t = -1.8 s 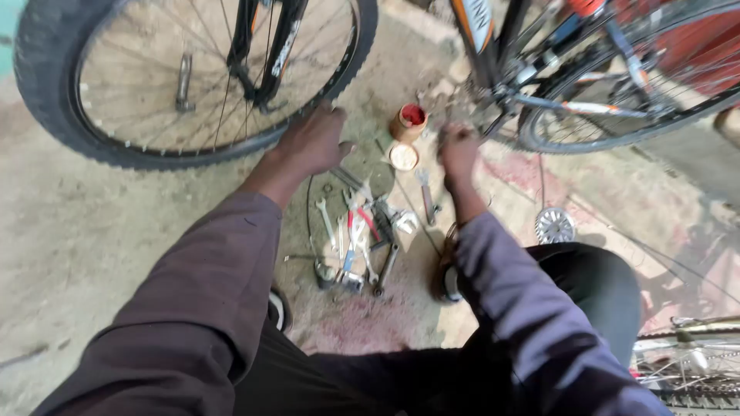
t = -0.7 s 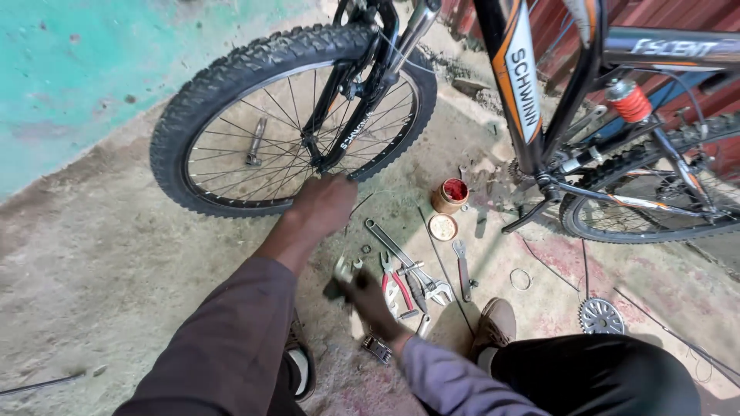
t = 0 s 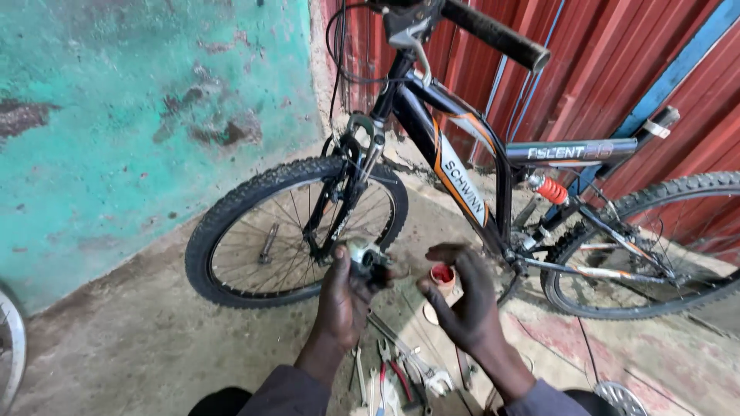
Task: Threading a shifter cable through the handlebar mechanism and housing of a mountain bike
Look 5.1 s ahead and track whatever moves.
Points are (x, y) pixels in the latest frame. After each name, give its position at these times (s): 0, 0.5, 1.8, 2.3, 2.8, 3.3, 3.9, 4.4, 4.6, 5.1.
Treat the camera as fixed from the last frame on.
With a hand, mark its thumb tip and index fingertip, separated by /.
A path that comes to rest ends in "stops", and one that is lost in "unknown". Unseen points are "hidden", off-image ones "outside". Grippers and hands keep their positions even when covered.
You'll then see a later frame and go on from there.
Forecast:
silver and black twist shifter: (365, 263) (397, 243) (393, 245) (394, 245) (402, 242) (404, 243) (385, 226) (305, 225) (270, 232) (268, 242)
thin silver shifter cable: (395, 270) (425, 270) (429, 274) (426, 278) (430, 275) (415, 272) (423, 245) (380, 244) (374, 248) (389, 241)
long black cable housing: hidden hidden (449, 361) (448, 360) (450, 290) (444, 289) (447, 279) (456, 275) (484, 271) (476, 324)
left hand: (339, 252)/(370, 244) (360, 240)/(393, 250) (367, 245)/(395, 260) (381, 256)/(381, 252) (378, 259)/(387, 237) (362, 253)/(393, 245) (360, 245)/(371, 222) (281, 226)/(291, 204) (243, 223)/(255, 205) (249, 222)/(268, 224)
right hand: (421, 281)/(429, 261) (434, 272)/(432, 278) (437, 276)/(437, 277) (438, 286)/(435, 278) (428, 298)/(431, 289) (422, 301)/(419, 281) (433, 260)/(428, 250) (437, 266)/(433, 269) (459, 266)/(457, 263) (468, 263)/(465, 260)

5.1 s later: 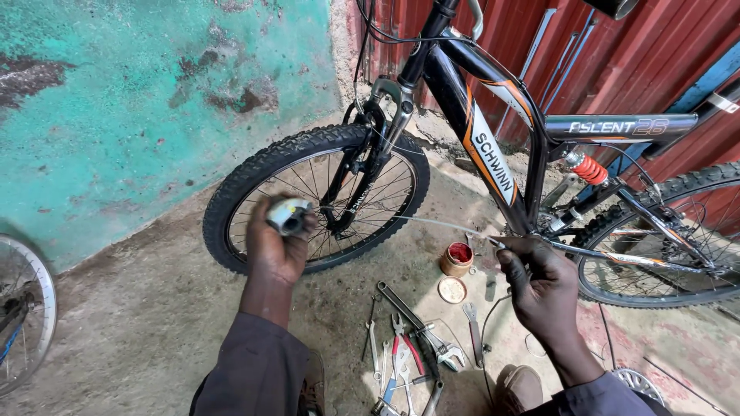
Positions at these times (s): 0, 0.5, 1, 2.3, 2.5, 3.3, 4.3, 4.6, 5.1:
silver and black twist shifter: (289, 216) (334, 235) (359, 240) (363, 251) (367, 256) (395, 242) (416, 269) (412, 272) (408, 274)
thin silver shifter cable: (416, 220) (419, 250) (343, 290) (357, 305) (362, 308) (400, 275) (413, 313) (411, 308) (399, 317)
long black cable housing: (495, 307) (515, 326) (465, 286) (467, 369) (439, 353) (408, 315) (455, 251) (447, 249) (443, 245)
left hand: (267, 194)/(288, 196) (337, 205)/(347, 206) (363, 205)/(379, 222) (374, 251)/(379, 262) (377, 256)/(373, 265) (396, 211)/(409, 217) (437, 262)/(437, 279) (431, 263)/(431, 277) (427, 270)/(430, 278)
right hand: (503, 248)/(500, 245) (466, 222)/(458, 219) (442, 229)/(433, 241) (462, 293)/(466, 300) (459, 377)/(464, 376) (425, 375)/(423, 375) (491, 365)/(494, 370) (488, 367)/(483, 358) (486, 348)/(486, 351)

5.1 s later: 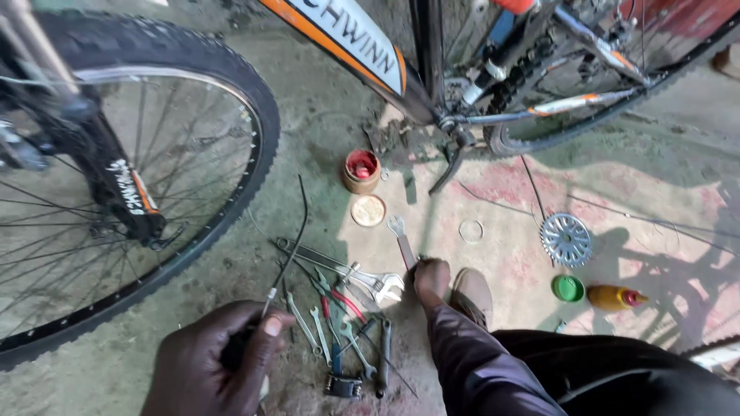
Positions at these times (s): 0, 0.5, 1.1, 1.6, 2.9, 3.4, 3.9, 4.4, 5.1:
silver and black twist shifter: (239, 350) (254, 377) outside outside outside outside outside outside outside
thin silver shifter cable: outside outside outside outside outside outside outside (177, 415) (254, 385)
long black cable housing: (301, 231) (301, 299) outside (433, 174) (442, 198) (443, 312) outside stops
left hand: (272, 324)/(290, 321) (287, 365)/(281, 398) outside outside outside outside outside outside/(145, 405) outside
right hand: (421, 263)/(421, 264) (411, 220)/(410, 221) (269, 352)/(262, 357) (570, 135)/(585, 161) (575, 145)/(574, 153) (441, 225)/(436, 210) (348, 280)/(335, 309) outside (316, 320)/(296, 278)

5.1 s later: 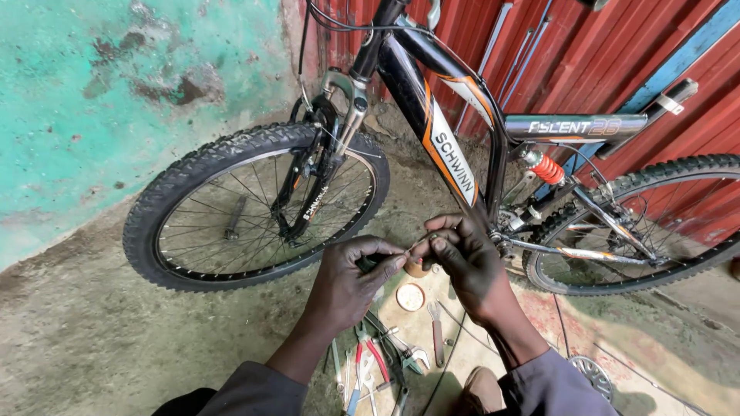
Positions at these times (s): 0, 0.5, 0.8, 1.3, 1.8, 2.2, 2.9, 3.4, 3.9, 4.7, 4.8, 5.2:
silver and black twist shifter: (369, 268) (371, 266) (370, 266) (368, 265) (371, 266) (375, 268) (379, 270) (328, 286) (326, 275) (364, 264) (338, 261) (303, 244)
thin silver shifter cable: (409, 251) (413, 251) (411, 249) (412, 250) (411, 253) (411, 259) (417, 263) (491, 271) (487, 225) (400, 250) (382, 256) (379, 244)
small metal barrel adjuster: hidden (422, 244) (426, 240) (425, 243) (418, 252) (414, 257) (421, 259) hidden hidden hidden hidden (416, 254)
left hand: (406, 258)/(408, 252) (404, 254)/(407, 255) (402, 255)/(406, 258) (402, 254)/(405, 260) (402, 257)/(406, 260) (411, 258)/(413, 261) (415, 263)/(416, 263) (346, 293)/(343, 290) (341, 278)/(342, 272) (387, 272)/(389, 253) (367, 242)/(366, 227) (270, 201)/(292, 215)
right hand: (435, 242)/(430, 226) (431, 241)/(430, 233) (427, 245)/(426, 236) (427, 247)/(426, 237) (421, 255)/(418, 246) (424, 254)/(422, 244) (426, 250)/(425, 251) (682, 212)/(659, 246) (533, 229)/(512, 223) (397, 263)/(395, 242) (420, 257)/(410, 256) (429, 259)/(423, 267)

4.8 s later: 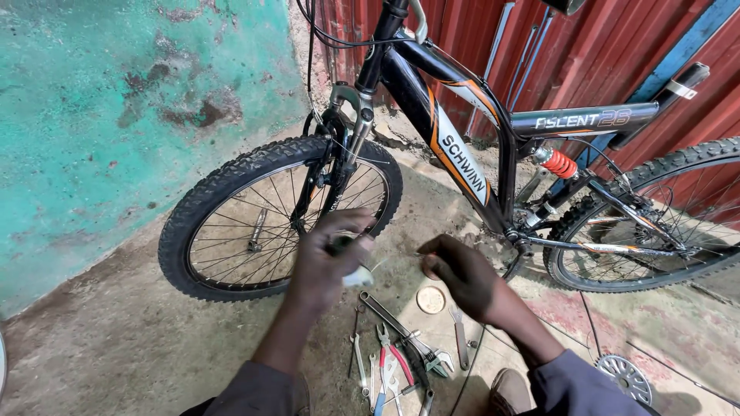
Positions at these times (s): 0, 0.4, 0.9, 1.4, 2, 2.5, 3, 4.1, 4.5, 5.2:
silver and black twist shifter: (349, 263) (317, 250) (340, 254) (356, 255) (360, 260) (364, 256) (373, 256) (366, 272) (371, 272) (363, 272)
thin silver shifter cable: (391, 258) (388, 246) (392, 245) (409, 251) (406, 254) (408, 251) (416, 248) (413, 256) (416, 253) (388, 259)
small metal barrel adjuster: hidden (425, 254) hidden hidden hidden hidden hidden (392, 252) (395, 250) (406, 260)
left hand: (374, 244)/(373, 230) (286, 212)/(306, 223) (323, 222)/(332, 229) (324, 216)/(343, 231) (331, 220)/(352, 238) (336, 221)/(349, 236) (362, 225)/(361, 238) (391, 256)/(390, 243) (394, 254)/(392, 239) (352, 222)/(366, 245)
right hand: (428, 257)/(420, 257) (438, 258)/(432, 267) (418, 247)/(408, 232) (402, 253)/(398, 249) (387, 251)/(386, 247) (390, 250)/(388, 248) (396, 250)/(396, 243) (394, 253)/(395, 251) (400, 251)/(399, 248) (401, 261)/(400, 255)

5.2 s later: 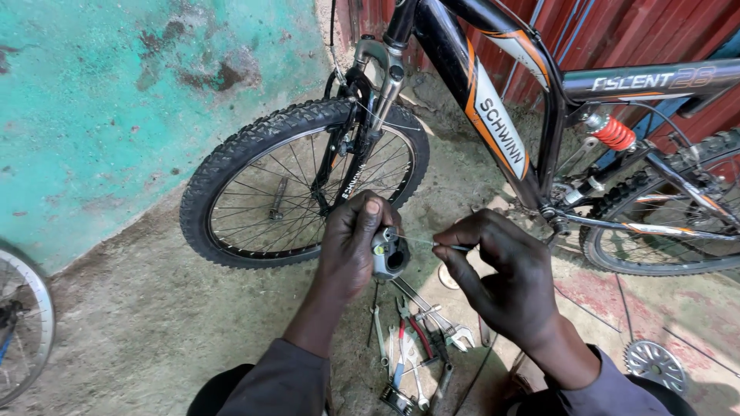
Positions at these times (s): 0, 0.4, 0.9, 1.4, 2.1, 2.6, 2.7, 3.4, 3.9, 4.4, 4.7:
silver and black twist shifter: (388, 254) (390, 263) (385, 266) (396, 254) (393, 254) (396, 249) (396, 249) (393, 249) (397, 252) (402, 273) (409, 274)
thin silver shifter cable: (419, 242) (408, 253) (396, 267) (407, 245) (398, 242) (402, 243) (402, 243) hidden hidden (424, 244) (455, 242)
small metal barrel adjuster: (439, 244) (430, 252) (422, 265) (405, 248) (402, 250) (405, 251) (404, 251) (403, 252) (400, 252) (416, 248) (424, 244)
left hand: (378, 198)/(393, 224) (363, 194)/(385, 238) (354, 194)/(377, 253) (391, 196)/(401, 240) (385, 195)/(394, 238) (388, 193)/(399, 234) (387, 192)/(397, 233) (383, 193)/(395, 236) (392, 201)/(399, 237) (412, 241)/(418, 236) (420, 240)/(429, 239)
right hand: (434, 245)/(433, 239) (433, 258)/(437, 253) (424, 269)/(427, 261) (412, 253)/(411, 250) (409, 255)/(406, 253) (408, 257)/(410, 254) (407, 257)/(408, 255) (402, 260)/(407, 257) (405, 258)/(406, 261) (432, 251)/(427, 248) (441, 243)/(441, 243)

